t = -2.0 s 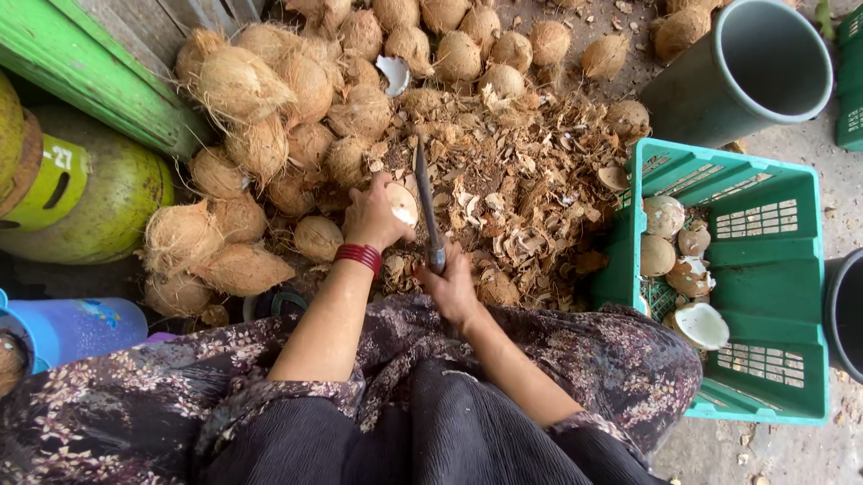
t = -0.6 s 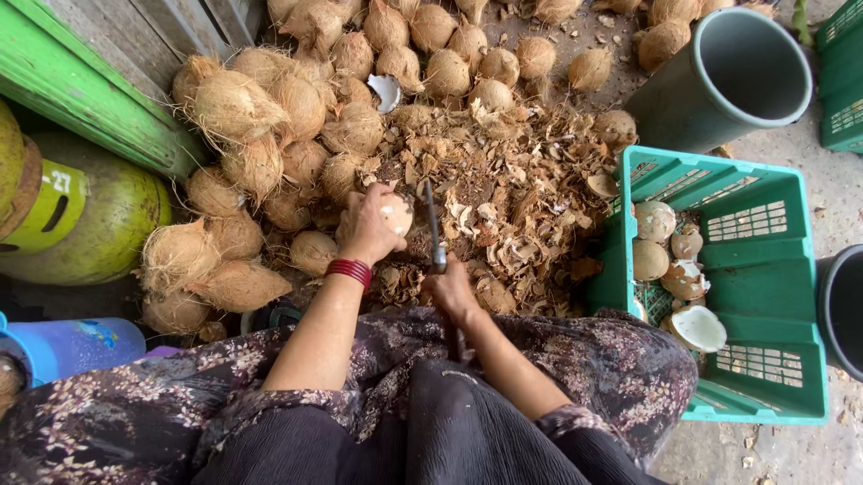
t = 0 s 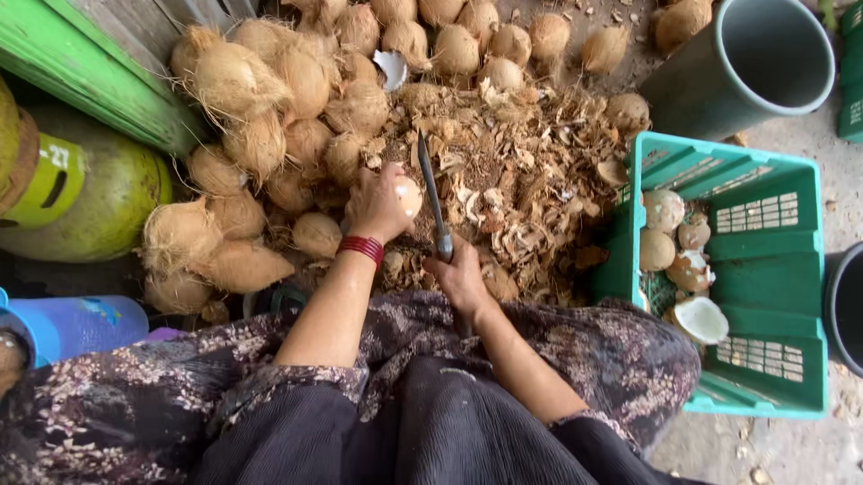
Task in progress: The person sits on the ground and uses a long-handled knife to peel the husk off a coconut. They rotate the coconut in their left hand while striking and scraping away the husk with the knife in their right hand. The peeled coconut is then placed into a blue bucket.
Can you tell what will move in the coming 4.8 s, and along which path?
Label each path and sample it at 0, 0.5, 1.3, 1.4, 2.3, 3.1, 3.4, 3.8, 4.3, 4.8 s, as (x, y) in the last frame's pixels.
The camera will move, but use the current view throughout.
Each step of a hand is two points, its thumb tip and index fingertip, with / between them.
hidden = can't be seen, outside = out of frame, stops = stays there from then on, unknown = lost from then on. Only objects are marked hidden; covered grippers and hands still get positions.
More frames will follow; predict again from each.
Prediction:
partly shelled coconut: (401, 198) (394, 212) (397, 212) (400, 217) (397, 215) (399, 215) (398, 217) (395, 219) (398, 219) (393, 208)
long-handled knife: (442, 234) (457, 257) (437, 250) (441, 248) (446, 252) (445, 245) (436, 254) (436, 257) (448, 250) (446, 238)
left hand: (415, 238)/(398, 183) (420, 239)/(398, 179) (413, 248)/(395, 182) (411, 250)/(390, 183) (401, 258)/(399, 186) (405, 251)/(393, 188) (406, 251)/(396, 190) (408, 251)/(390, 192) (408, 254)/(392, 195) (415, 251)/(386, 185)
right hand: (430, 272)/(435, 266) (437, 280)/(444, 276) (432, 290)/(435, 281) (434, 285)/(440, 282) (432, 292)/(438, 281) (433, 289)/(445, 280) (423, 285)/(430, 280) (413, 289)/(422, 286) (426, 278)/(435, 274) (436, 279)/(436, 267)

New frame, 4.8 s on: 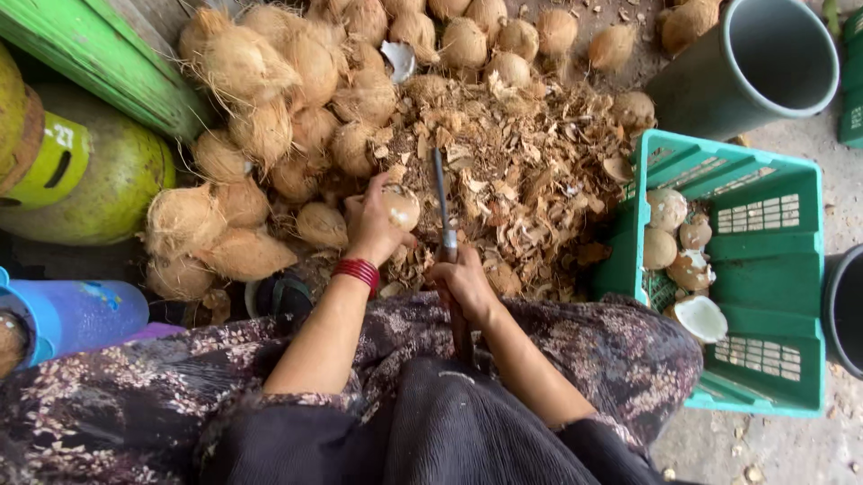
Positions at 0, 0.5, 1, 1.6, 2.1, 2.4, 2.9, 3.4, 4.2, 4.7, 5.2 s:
partly shelled coconut: (396, 207) (402, 221) (400, 223) (389, 222) (395, 215) (410, 214) (412, 218) (373, 218) (393, 208) stops
long-handled knife: (449, 238) (446, 253) (442, 256) (450, 254) (439, 255) (444, 257) (446, 264) (445, 261) (436, 255) (445, 249) (438, 238)
left hand: (417, 251)/(390, 184) (416, 249)/(393, 193) (408, 247)/(397, 199) (405, 252)/(384, 198) (416, 249)/(390, 193) (416, 244)/(406, 187) (423, 250)/(416, 188) (391, 250)/(363, 193) (411, 239)/(391, 181) (395, 244)/(386, 183) (401, 239)/(393, 186)
right hand: (438, 280)/(437, 267) (430, 284)/(437, 281) (425, 288)/(434, 285) (440, 287)/(445, 281) (431, 290)/(436, 285) (420, 291)/(428, 285) (431, 294)/(437, 289) (440, 294)/(437, 289) (420, 289)/(426, 283) (429, 281)/(434, 275) (415, 273)/(425, 271)

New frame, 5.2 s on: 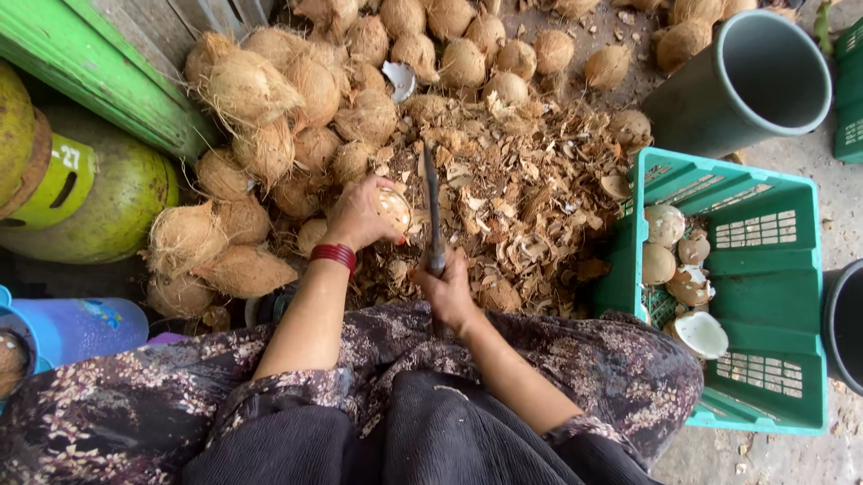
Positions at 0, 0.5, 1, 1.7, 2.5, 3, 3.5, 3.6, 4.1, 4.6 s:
partly shelled coconut: (388, 214) (387, 211) (392, 224) (384, 211) (395, 215) (367, 219) (384, 209) stops
long-handled knife: (437, 242) (431, 248) (439, 249) (434, 263) (444, 248) (426, 261) (434, 262) (433, 256) (440, 252) (434, 258)
left hand: (400, 244)/(393, 191) (400, 238)/(382, 184) (405, 245)/(388, 196) (401, 241)/(377, 182) (413, 239)/(385, 192) (388, 244)/(357, 197) (402, 240)/(373, 182) (404, 239)/(374, 190) (403, 238)/(375, 193) (407, 214)/(368, 195)
right hand: (414, 277)/(424, 275) (409, 267)/(424, 265) (426, 283)/(437, 279) (426, 297)/(431, 288) (424, 281)/(433, 278) (435, 289)/(430, 274) (420, 293)/(430, 287) (419, 290)/(427, 284) (424, 285)/(432, 277) (421, 293)/(429, 288)

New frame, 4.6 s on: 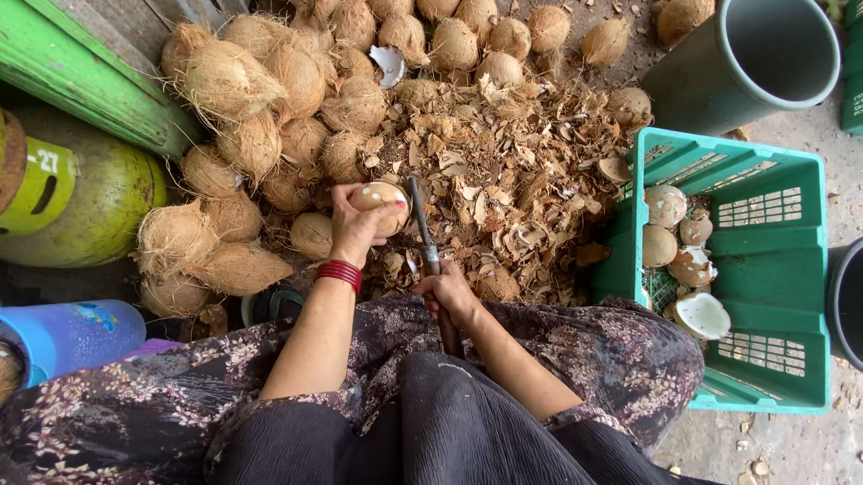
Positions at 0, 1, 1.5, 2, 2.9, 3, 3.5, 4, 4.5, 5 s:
left hand: (400, 208)/(361, 190) (401, 243)/(375, 183) (396, 239)/(374, 192) (397, 245)/(374, 195) (398, 247)/(385, 188) (398, 245)/(384, 191) (408, 239)/(370, 185) (403, 237)/(376, 185) (399, 240)/(372, 192) (401, 238)/(385, 178)

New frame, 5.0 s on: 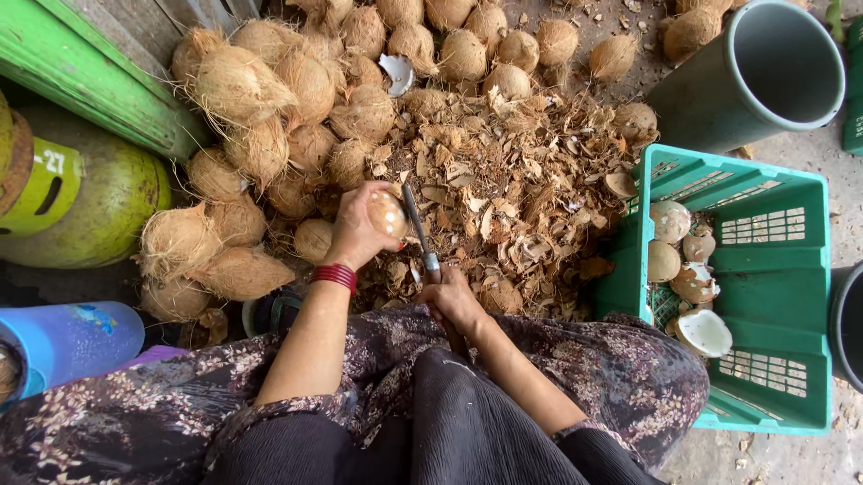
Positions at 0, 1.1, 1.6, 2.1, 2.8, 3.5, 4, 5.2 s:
partly shelled coconut: (386, 216) (389, 216) (391, 212) (389, 219) (382, 221) (386, 227) (383, 228) (373, 231)
left hand: (404, 246)/(389, 186) (402, 245)/(383, 195) (415, 250)/(375, 187) (408, 243)/(383, 189) (403, 252)/(380, 191) (396, 252)/(387, 194) (393, 249)/(383, 198) (396, 257)/(366, 209)

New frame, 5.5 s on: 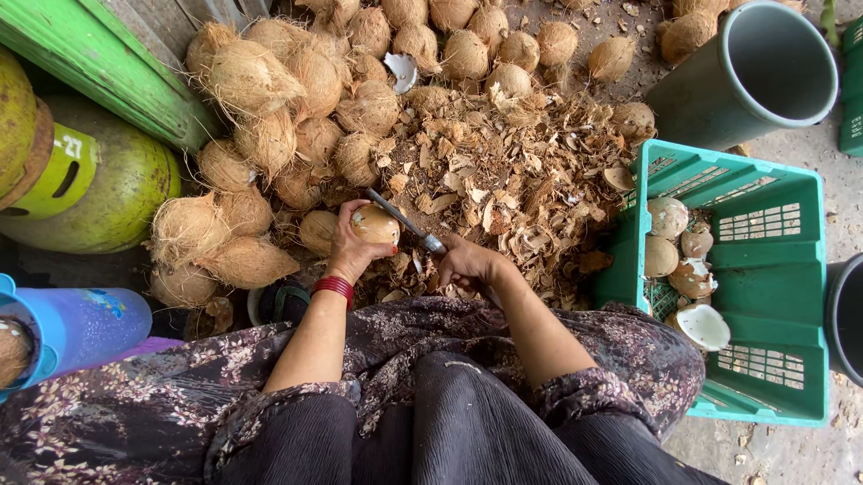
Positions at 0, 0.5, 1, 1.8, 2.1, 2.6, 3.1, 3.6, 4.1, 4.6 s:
partly shelled coconut: (374, 226) (377, 223) (379, 218) (392, 216) (396, 216) (385, 213) (388, 212) (379, 216) (379, 209) (374, 211)
long-handled knife: (431, 242) (437, 256) (432, 262) (438, 255) (437, 247) (437, 249) (427, 252) (436, 252) (421, 249) (415, 246)
left hand: (398, 251)/(369, 204) (404, 251)/(365, 196) (404, 240)/(365, 194) (409, 243)/(385, 179) (399, 237)/(389, 190) (380, 233)/(382, 188) (380, 226)/(383, 184) (398, 242)/(373, 190) (394, 237)/(376, 184) (391, 236)/(369, 186)
right hand: (441, 281)/(438, 263) (426, 295)/(434, 284) (425, 298)/(429, 288) (424, 291)/(429, 278) (421, 287)/(432, 277) (423, 290)/(430, 279) (415, 284)/(425, 277) (424, 288)/(433, 277) (408, 278)/(415, 270) (404, 270)/(410, 266)

